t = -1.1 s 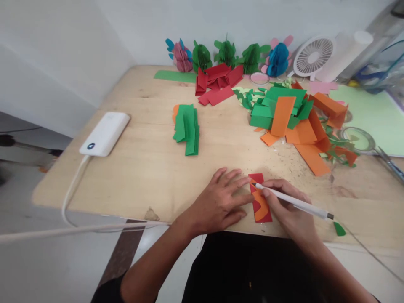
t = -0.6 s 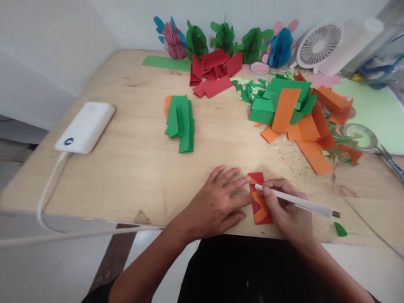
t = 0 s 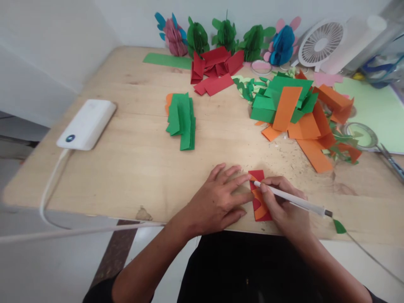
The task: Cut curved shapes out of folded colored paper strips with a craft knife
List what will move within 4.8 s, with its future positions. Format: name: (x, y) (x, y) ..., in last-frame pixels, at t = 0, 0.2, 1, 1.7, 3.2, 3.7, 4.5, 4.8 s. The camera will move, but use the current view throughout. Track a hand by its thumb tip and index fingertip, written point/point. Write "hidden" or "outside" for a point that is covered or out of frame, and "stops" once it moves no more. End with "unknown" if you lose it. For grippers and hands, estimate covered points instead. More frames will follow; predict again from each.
white pen-shaped craft knife: (292, 199) (292, 200) (298, 212) (300, 206) (304, 204) (312, 227) (295, 253) (295, 252)
right hand: (262, 185)/(262, 188) (262, 186)/(262, 189) (268, 192)/(266, 196) (267, 191)/(267, 196) (270, 189)/(269, 194) (277, 204)/(269, 195) (271, 220)/(263, 209) (271, 219)/(264, 210)

